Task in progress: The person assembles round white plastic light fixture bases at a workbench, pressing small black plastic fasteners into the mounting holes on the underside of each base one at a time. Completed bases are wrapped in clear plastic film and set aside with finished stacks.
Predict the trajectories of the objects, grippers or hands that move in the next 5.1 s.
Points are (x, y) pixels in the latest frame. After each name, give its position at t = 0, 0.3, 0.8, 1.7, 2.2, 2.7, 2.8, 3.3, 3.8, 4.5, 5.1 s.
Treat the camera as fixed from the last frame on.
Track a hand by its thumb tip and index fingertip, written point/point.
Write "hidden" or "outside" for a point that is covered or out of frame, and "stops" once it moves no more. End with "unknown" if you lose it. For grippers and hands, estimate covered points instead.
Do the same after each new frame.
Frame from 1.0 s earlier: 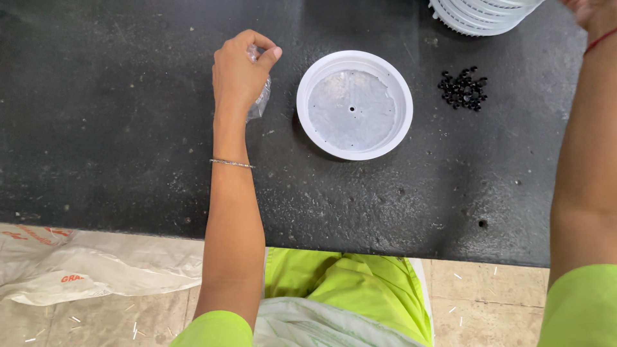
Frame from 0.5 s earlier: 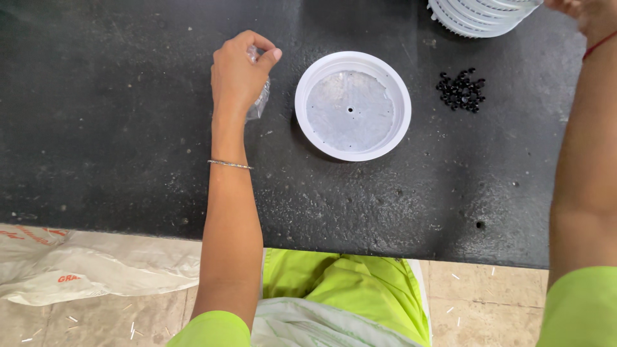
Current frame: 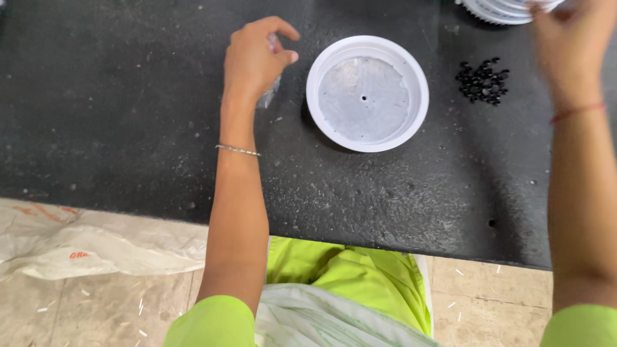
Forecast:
round white plastic fixture base: (367, 93) (367, 93) (375, 93) (364, 100) (362, 105) (361, 105) (362, 105) (362, 104) (366, 105) (388, 107) (388, 108)
small clear plastic bag: (271, 85) (280, 91) (295, 85) (295, 106) (291, 112) (290, 113) (290, 114) (290, 114) (294, 115) (317, 114) (317, 115)
small black plastic fastener: hidden hidden hidden hidden (447, 91) (446, 92) (447, 91) (449, 101) (450, 92) (407, 104) (407, 105)
left hand: (293, 59)/(291, 40) (304, 74)/(318, 57) (320, 77)/(337, 60) (341, 74)/(321, 78) (337, 84)/(313, 85) (336, 81)/(312, 83) (335, 82)/(310, 84) (335, 82)/(311, 84) (338, 82)/(313, 81) (372, 87)/(339, 82) (369, 89)/(337, 81)
right hand: (539, 12)/outside (444, 84)/(441, 67) (449, 107)/(436, 97) (449, 96)/(444, 90) (493, 86)/(479, 77) (454, 93)/(455, 87) (452, 95)/(452, 90) (461, 101)/(462, 90) (454, 95)/(457, 84) (416, 112)/(413, 95) (416, 113)/(415, 96)

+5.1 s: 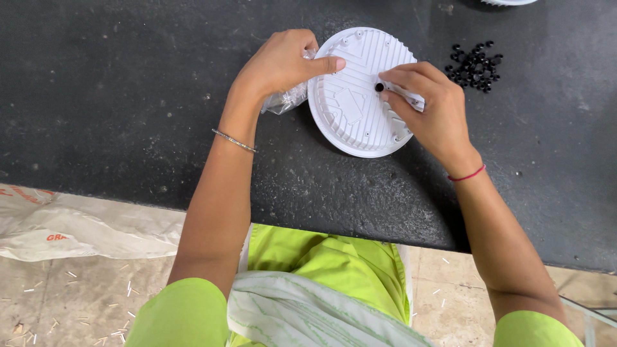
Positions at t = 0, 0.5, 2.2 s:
small clear plastic bag: (287, 96) (292, 92) (216, 40)
left hand: (341, 69)/(310, 60) (346, 64)/(317, 58) outside
right hand: (387, 96)/(385, 77) (404, 99)/(387, 88) unknown

